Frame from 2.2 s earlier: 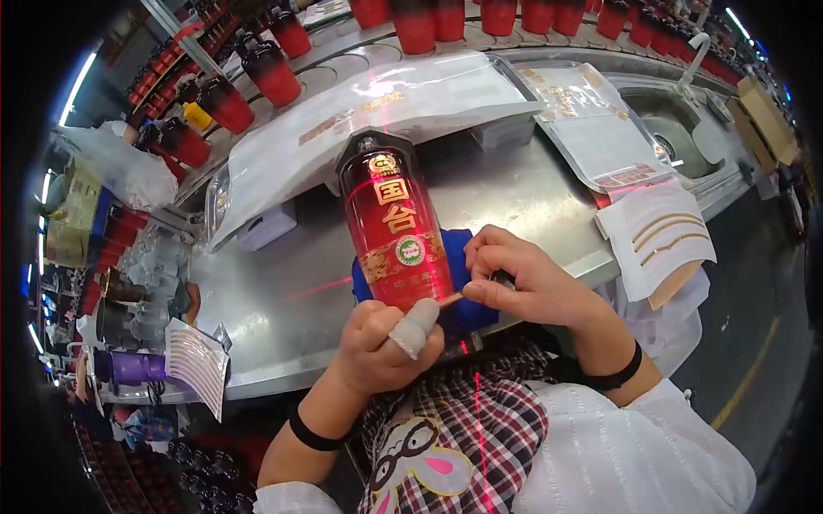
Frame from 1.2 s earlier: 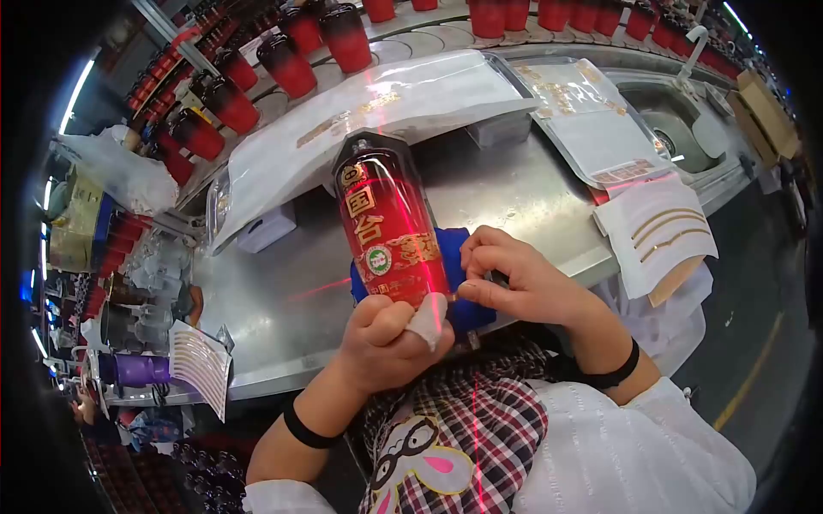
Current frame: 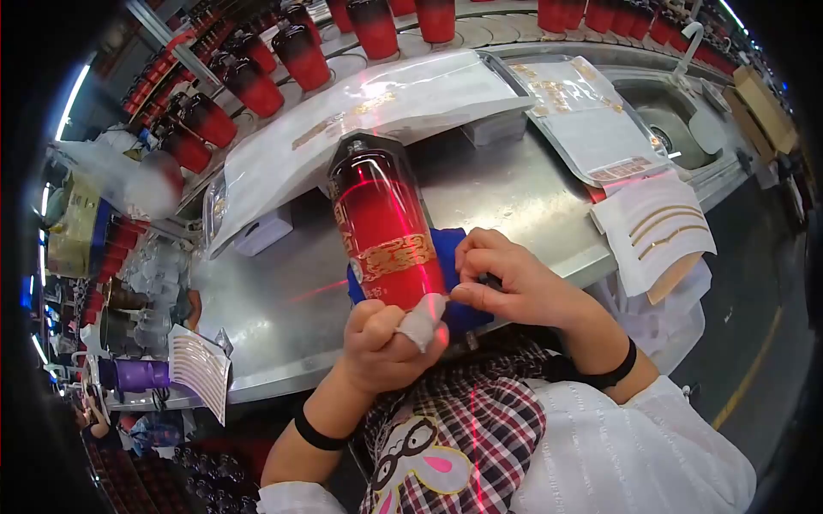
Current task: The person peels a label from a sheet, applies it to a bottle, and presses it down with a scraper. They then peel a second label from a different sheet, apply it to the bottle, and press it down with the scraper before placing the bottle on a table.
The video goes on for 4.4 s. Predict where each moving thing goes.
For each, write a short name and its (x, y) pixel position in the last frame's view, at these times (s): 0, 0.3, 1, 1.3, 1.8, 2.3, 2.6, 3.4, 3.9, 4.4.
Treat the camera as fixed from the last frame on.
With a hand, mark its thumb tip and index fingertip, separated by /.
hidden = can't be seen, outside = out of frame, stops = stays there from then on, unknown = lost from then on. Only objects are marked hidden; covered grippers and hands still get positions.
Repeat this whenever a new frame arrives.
thin gold strip label: (446, 298) (444, 302) (442, 302) (442, 301) (434, 305) (425, 308) stops
left hand: (428, 328)/(438, 332) (422, 328)/(434, 329) (429, 327)/(444, 326) (419, 331)/(428, 333) (435, 333)/(451, 328) (421, 308)/(404, 266) (433, 306)/(394, 251) (418, 316)/(371, 267) (420, 314)/(371, 266) (410, 321)/(365, 278)

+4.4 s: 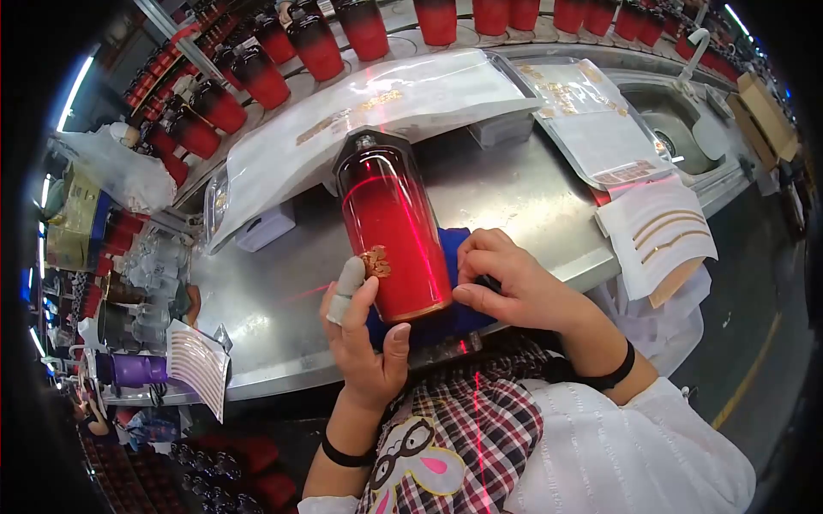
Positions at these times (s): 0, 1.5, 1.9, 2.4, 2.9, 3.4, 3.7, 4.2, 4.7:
dark green scraper: (487, 283) (476, 297) (483, 295) (497, 293) (524, 273) (471, 295) (499, 294) (502, 290) (501, 283)
left hand: (416, 321)/(371, 276) (425, 313)/(354, 257) (426, 317)/(353, 257) (411, 308)/(366, 253) (418, 307)/(367, 247) (421, 307)/(372, 245) (414, 314)/(372, 249) (394, 305)/(361, 250) (403, 304)/(358, 248)
right hand: (459, 300)/(466, 289) (449, 312)/(463, 291) (456, 316)/(466, 296) (461, 317)/(472, 302) (497, 294)/(502, 285) (460, 311)/(456, 281) (466, 320)/(476, 305) (466, 309)/(475, 307) (470, 298)/(478, 296)

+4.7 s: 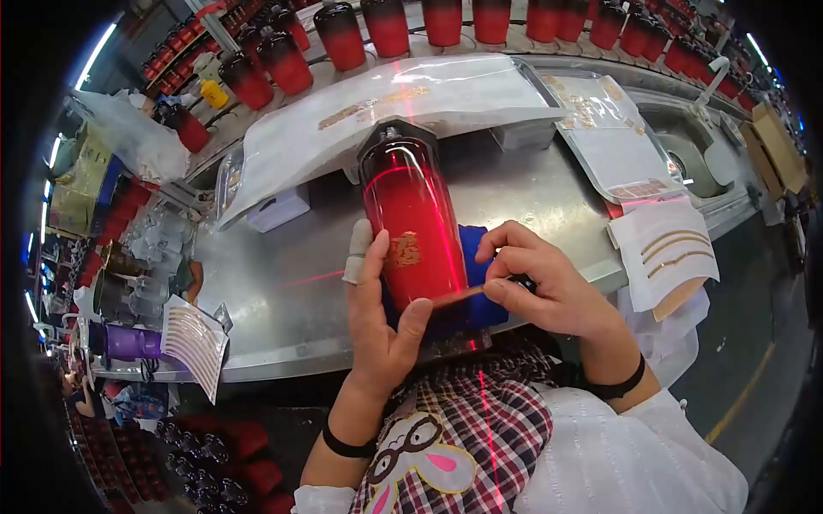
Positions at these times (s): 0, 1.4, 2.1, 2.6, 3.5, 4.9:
thin gold strip label: (454, 297) (458, 300) (460, 293) (457, 295) (476, 286) (467, 294)
dark green scraper: (521, 281) (542, 282) (540, 274) stops
left hand: (423, 294)/(382, 233) (421, 304)/(388, 235) (418, 295)/(379, 234) (410, 295)/(375, 241) (443, 321)/(460, 313) (435, 330)/(443, 328)
right hand: (490, 293)/(497, 292) (509, 299)/(515, 301) (507, 284)/(513, 285) (505, 282)/(511, 284) (507, 284)/(512, 285) (508, 288)/(515, 292)

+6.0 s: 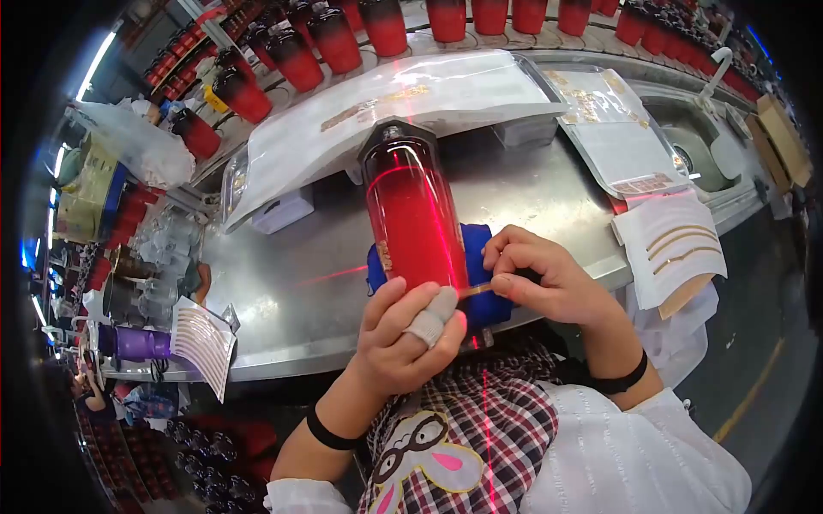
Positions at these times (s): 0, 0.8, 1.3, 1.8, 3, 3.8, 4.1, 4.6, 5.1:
thin gold strip label: (473, 290) (447, 302) (436, 305) (446, 302) (446, 301) (438, 301) (444, 302) (433, 304) (431, 303)
dark green scraper: (526, 275) (521, 281) (513, 284) (496, 290) (496, 291) (496, 291) (497, 292) (481, 295) (469, 296)
left hand: (451, 321)/(458, 315) (422, 327)/(428, 324) (432, 302)/(398, 265) (425, 298)/(383, 250) (420, 297)/(386, 262) (454, 333)/(466, 322) (421, 334)/(428, 328) (406, 333)/(410, 322) (436, 295)/(398, 242)
right hand: (497, 290)/(503, 284) (491, 293)/(499, 291) (482, 299)/(490, 289) (470, 307)/(481, 290) (468, 309)/(481, 292) (469, 307)/(481, 289) (473, 306)/(480, 288) (471, 278)/(473, 258) (465, 281)/(466, 262)

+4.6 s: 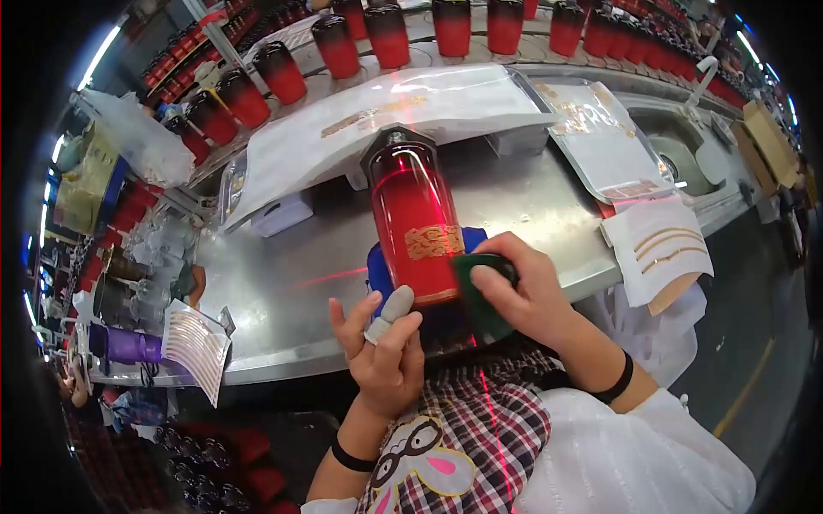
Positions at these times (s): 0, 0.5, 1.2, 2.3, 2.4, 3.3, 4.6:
dark green scraper: (482, 290) (471, 291) (476, 294) (491, 288) (503, 285) (494, 271) hidden
left hand: (409, 329)/(414, 317) (438, 292)/(404, 239) (440, 291)/(392, 234) (441, 297)/(374, 234) (441, 298)/(376, 235) (434, 286)/(377, 228) (392, 317)/(383, 281)
right hand: (472, 274)/(473, 255) (467, 276)/(467, 260) (470, 276)/(470, 259) (487, 278)/(487, 261) (495, 274)/(496, 257) (486, 267)/(483, 246) (632, 161)/(609, 145)

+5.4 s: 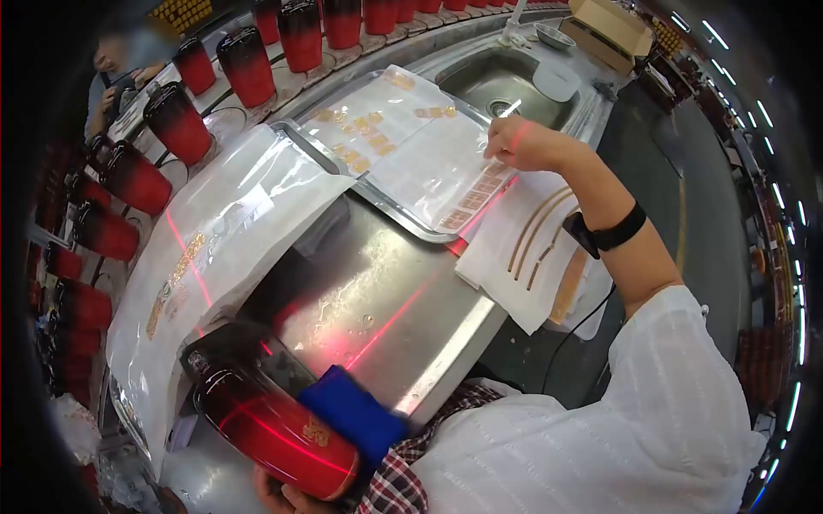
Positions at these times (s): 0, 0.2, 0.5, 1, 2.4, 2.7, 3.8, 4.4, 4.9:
small square gold label: (495, 168) (490, 166) (477, 132) (473, 125) (285, 381) (271, 443) (252, 424) stops
left hand: (274, 486)/(254, 462) (276, 485)/(256, 463) (276, 483)/(260, 461) (275, 482)/(263, 461) (350, 494)/(246, 450) (289, 489)/(232, 432) (244, 436)/(208, 394) (242, 440)/(210, 389) (243, 444)/(212, 391)
right hand: (506, 159)/(492, 161) (517, 172)/(494, 173) (496, 140)/(480, 142) (488, 120)/(495, 119) (303, 367)/(292, 351) (267, 423)/(255, 413) (297, 441)/(253, 430) stops

